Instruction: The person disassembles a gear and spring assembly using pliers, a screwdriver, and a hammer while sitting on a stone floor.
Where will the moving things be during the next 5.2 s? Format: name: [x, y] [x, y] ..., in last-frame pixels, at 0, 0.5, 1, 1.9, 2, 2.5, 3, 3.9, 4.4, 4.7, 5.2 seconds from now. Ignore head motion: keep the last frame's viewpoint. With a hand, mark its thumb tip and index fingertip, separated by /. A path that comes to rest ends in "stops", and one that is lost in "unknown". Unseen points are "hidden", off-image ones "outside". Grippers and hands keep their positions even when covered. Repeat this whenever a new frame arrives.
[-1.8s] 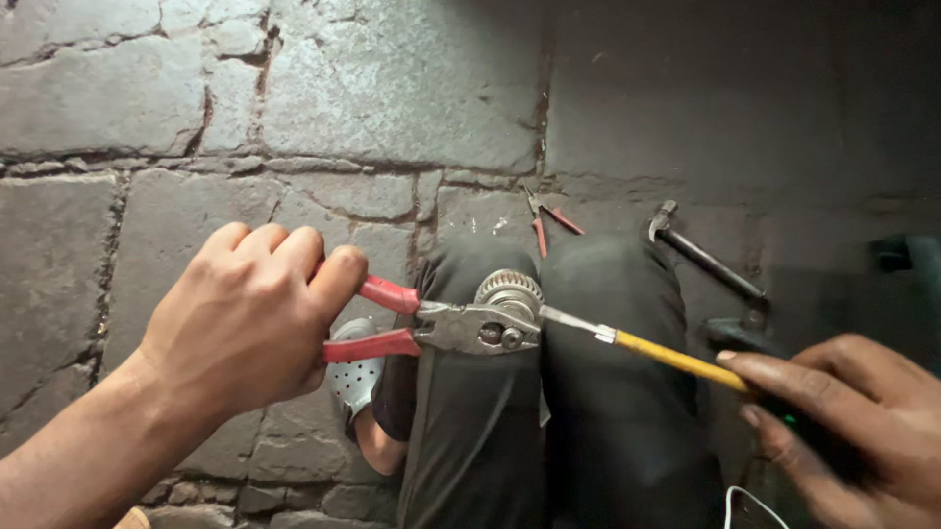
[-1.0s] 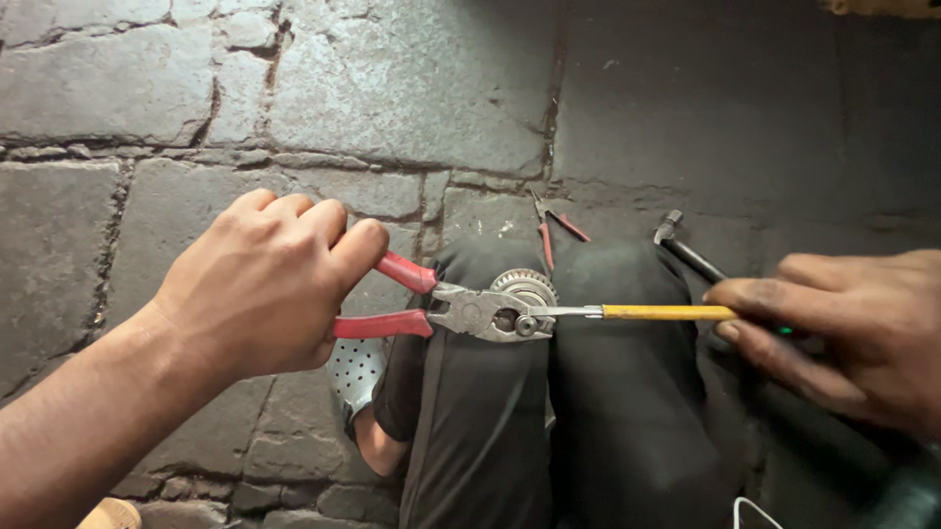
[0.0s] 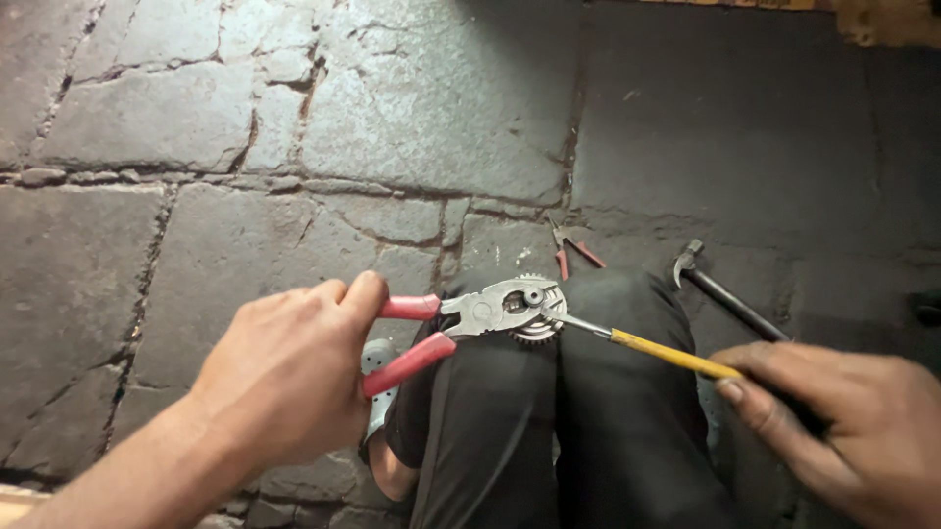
large red-handled combination pliers: [441, 323] [472, 314] [480, 316] [479, 329] [478, 331] [488, 323] [477, 309] [433, 313] [399, 272] [319, 215] [369, 296]
metal gear and spring assembly: [538, 313] [557, 310] [561, 307] [564, 316] [563, 318] [563, 316] [562, 313] [521, 313] [491, 242] [387, 187] [401, 275]
screwdriver with yellow shaft and green handle: [720, 372] [739, 383] [741, 377] [767, 374] [766, 368] [767, 307] [771, 251] hidden hidden [602, 347] [602, 347]
metal claw hammer: [729, 301] [729, 301] [729, 301] [729, 301] [729, 301] [729, 301] [729, 301] [685, 293] [683, 295] [645, 286] [636, 219]
left hand: [422, 360]/[379, 316] [383, 382]/[384, 314] [392, 393]/[396, 323] [409, 363]/[404, 307] [416, 360]/[409, 303] [391, 316]/[413, 268] [426, 354]/[405, 294] [382, 369]/[346, 316] [346, 345]/[319, 305] [265, 291]/[248, 253] [349, 335]/[330, 318]
right hand: [726, 393]/[714, 365] [751, 413]/[747, 376] [755, 403]/[765, 379] [778, 404]/[773, 363] [782, 396]/[773, 354] [795, 331]/[767, 281] [756, 323]/[747, 275] [675, 328]/[707, 298] [678, 314]/[717, 293] [683, 277]/[713, 273] [660, 250]/[680, 245]

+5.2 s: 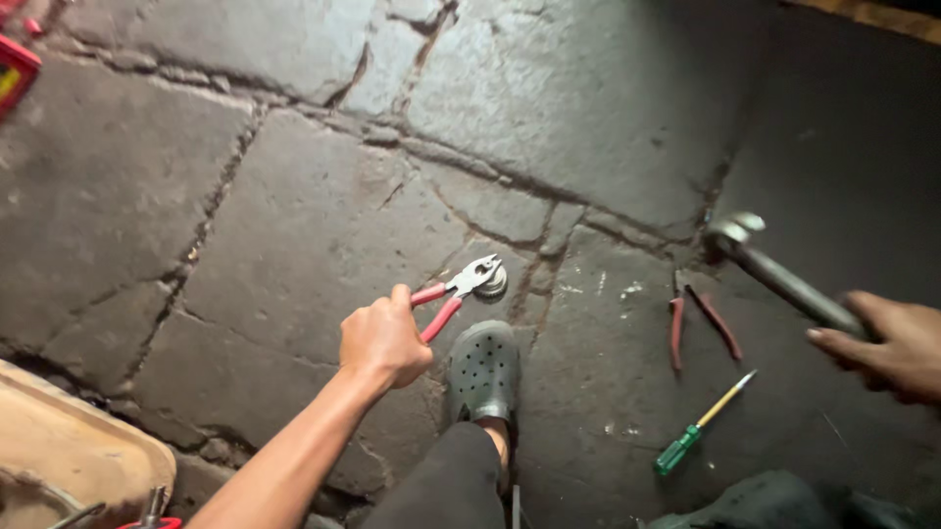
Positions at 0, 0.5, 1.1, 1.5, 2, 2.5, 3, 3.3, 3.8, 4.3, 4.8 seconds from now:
large red-handled combination pliers: [448, 294] [463, 309] [463, 309] [462, 308] [458, 304] [449, 276] [475, 339] [522, 445] [550, 476] [531, 463] outside
metal gear and spring assembly: [490, 279] [497, 289] [496, 287] [494, 284] [489, 281] [497, 260] [637, 306] [721, 472] [725, 503] outside outside
metal claw hammer: [794, 289] [545, 291] [532, 293] [544, 285] [566, 333] [563, 391] stops
left hand: [418, 332]/[402, 306] [432, 351]/[423, 313] [435, 354]/[422, 312] [433, 352]/[422, 312] [436, 353]/[420, 317] [421, 337]/[409, 303] [422, 488]/[403, 390] outside/[416, 450] outside/[447, 473] outside/[442, 453] outside/[536, 457]
right hand: [809, 335]/[839, 335] [559, 334]/[576, 340] [548, 332]/[563, 334] [555, 325]/[574, 329] [575, 367]/[595, 358] [557, 356]/[579, 333] [592, 397]/[593, 260] outside/[666, 419] outside/[707, 451] outside [533, 506]/[538, 374]

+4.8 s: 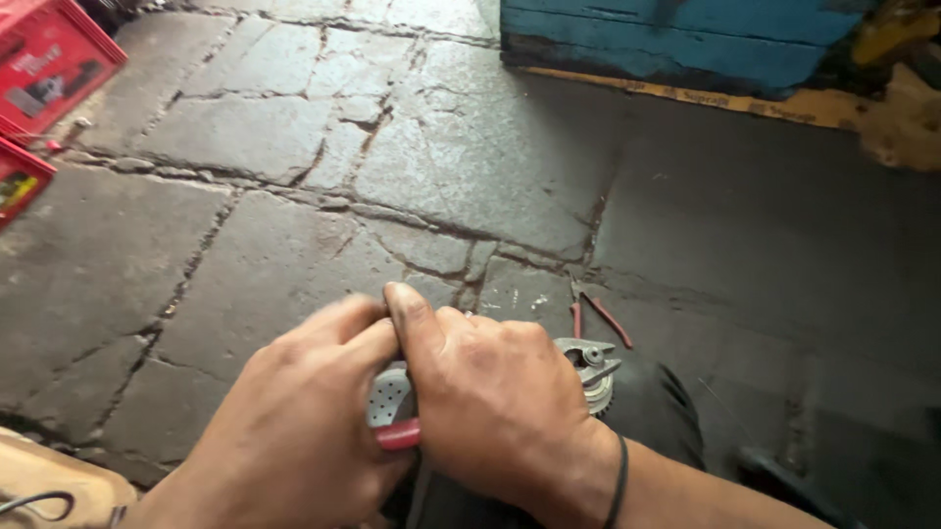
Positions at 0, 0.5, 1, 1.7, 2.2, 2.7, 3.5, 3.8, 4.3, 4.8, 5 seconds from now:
large red-handled combination pliers: [478, 385] [447, 348] [450, 305] [456, 309] [489, 325] [481, 320] [506, 288] [507, 303] [505, 312] [526, 314] [529, 306]
metal gear and spring assembly: [591, 385] [603, 382] [599, 368] [585, 381] [575, 389] [571, 380] [577, 356] [577, 372] [575, 379] [589, 370] [587, 362]
screwdriver with yellow shaft and green handle: hidden hidden hidden hidden hidden [612, 398] [760, 393] [765, 403] [771, 377] [784, 435] [779, 431]
left hand: [411, 432]/[417, 341] [195, 341]/[316, 260] [286, 237]/[367, 230] [323, 226]/[369, 238] [320, 228]/[366, 228] [327, 194]/[365, 191] [381, 154]/[414, 161] [383, 159]/[423, 172] [384, 168]/[420, 186] [373, 173]/[410, 201] [367, 181]/[408, 202]
right hand: [414, 363]/[406, 275] [424, 334]/[431, 304] [454, 280]/[463, 271] [442, 379]/[440, 246] [654, 259]/[638, 267] [608, 409]/[619, 413] [744, 406]/[735, 338] [800, 447]/[766, 357] [830, 419]/[777, 343] [817, 458]/[786, 416] [797, 456]/[769, 424]

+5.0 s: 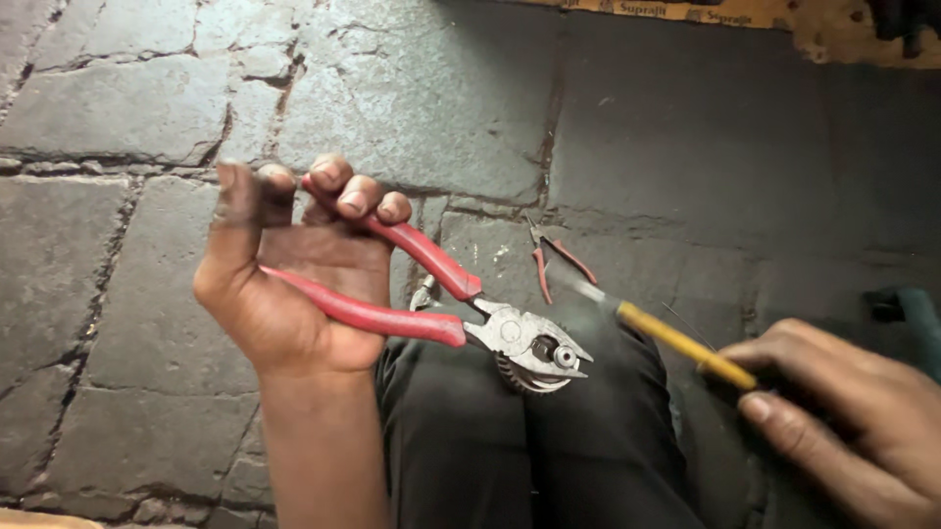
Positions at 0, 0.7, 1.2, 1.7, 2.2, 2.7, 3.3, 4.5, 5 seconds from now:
large red-handled combination pliers: [463, 309] [454, 320] [461, 314] [469, 308] [481, 307] [490, 312] [495, 306] [495, 297] [491, 298]
metal gear and spring assembly: [537, 367] [542, 344] [542, 341] [523, 362] stops
screwdriver with yellow shaft and green handle: [731, 372] [770, 387] [779, 391] [783, 364] [784, 365] [777, 375] [772, 359] [779, 312] [767, 328]
left hand: [216, 178]/[279, 202] [210, 196]/[274, 214] [225, 177]/[290, 201] [251, 122]/[312, 167] [274, 111]/[335, 157] [287, 103]/[348, 149] [299, 93]/[355, 146] [295, 81]/[353, 142] [299, 86]/[352, 156]
right hand: [753, 406]/[724, 374] [822, 408]/[779, 362] [840, 389]/[813, 386] [829, 368]/[801, 360] [831, 394]/[781, 368] [820, 406]/[776, 364] [795, 381]/[763, 336] [800, 305]/[757, 289] [758, 367]/[705, 317]

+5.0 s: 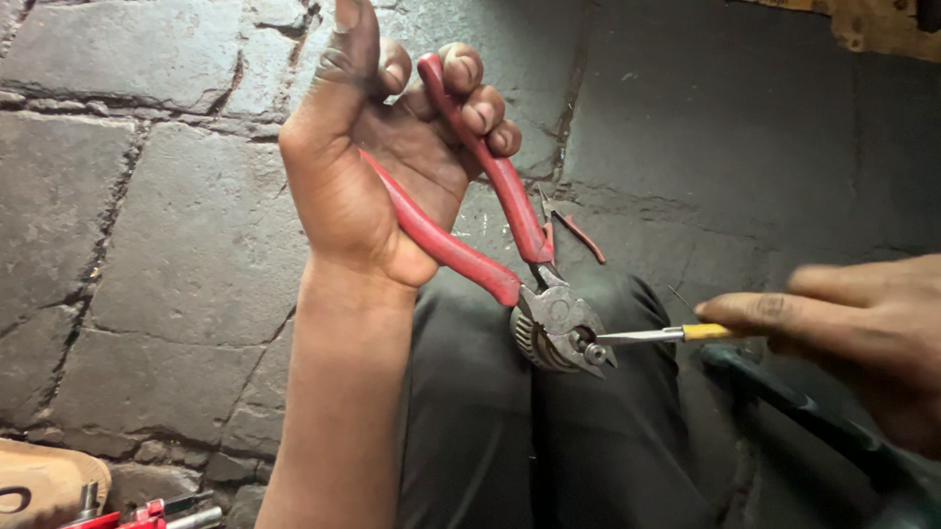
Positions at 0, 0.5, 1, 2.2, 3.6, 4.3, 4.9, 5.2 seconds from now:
metal gear and spring assembly: [547, 338] [550, 337] [542, 343] [536, 348] [529, 351] [525, 351] [525, 356] [522, 349]
screwdriver with yellow shaft and green handle: [787, 325] [784, 298] [752, 236] [761, 248] [727, 209] [707, 202] [647, 271] [740, 282]
left hand: [335, 20]/[386, 105] [347, 16]/[393, 104] [350, 18]/[401, 98] [374, 13]/[414, 83] [381, 15]/[423, 92] [393, 21]/[429, 96] [404, 15]/[429, 87] [399, 16]/[430, 90]
right hand: [774, 364]/[722, 310] [714, 340]/[752, 312] [672, 307]/[740, 278] [637, 372]/[677, 306] [616, 369]/[675, 275] [617, 371]/[658, 282] [610, 404]/[641, 339] [648, 390]/[699, 326]

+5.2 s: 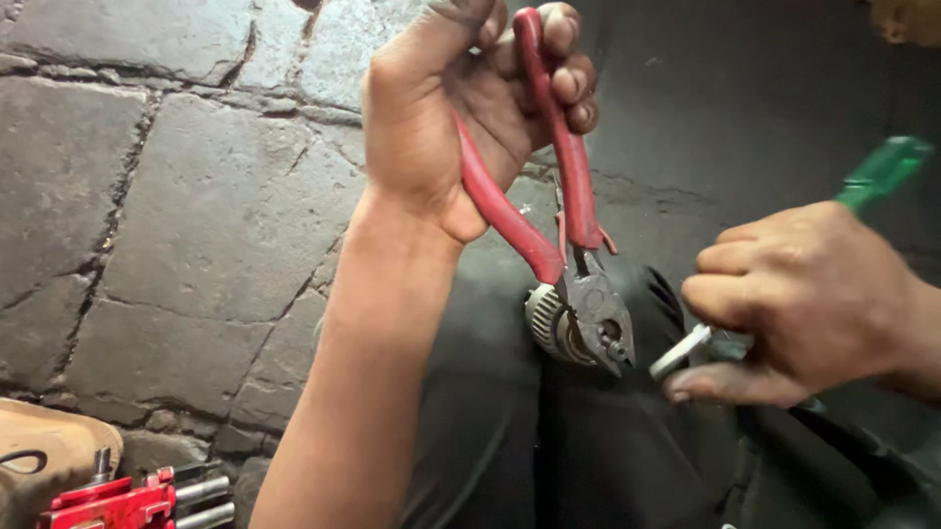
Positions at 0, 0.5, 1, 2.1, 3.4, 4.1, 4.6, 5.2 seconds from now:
large red-handled combination pliers: [566, 248] [571, 239] [557, 239] [520, 197] [499, 222] [513, 242] [493, 263] [478, 267]
metal gear and spring assembly: [563, 325] [589, 313] [609, 315] [574, 282] hidden hidden [589, 305] [576, 291]
screwdriver with yellow shaft and green handle: [779, 272] [782, 208] [682, 330] [775, 274] stops
left hand: outside/[486, 56] outside/[471, 49] outside/[425, 77] outside/[365, 22] [237, 72]/[301, 107] [398, 293]/[454, 107] [472, 275]/[416, 170] [431, 299]/[401, 226]
right hand: [675, 378]/[731, 316] [742, 146]/[741, 138] [644, 258]/[661, 239] [475, 348]/[490, 199] [514, 260]/[474, 136] [523, 276]/[483, 178] [617, 329]/[560, 215] [520, 326]/[554, 226]

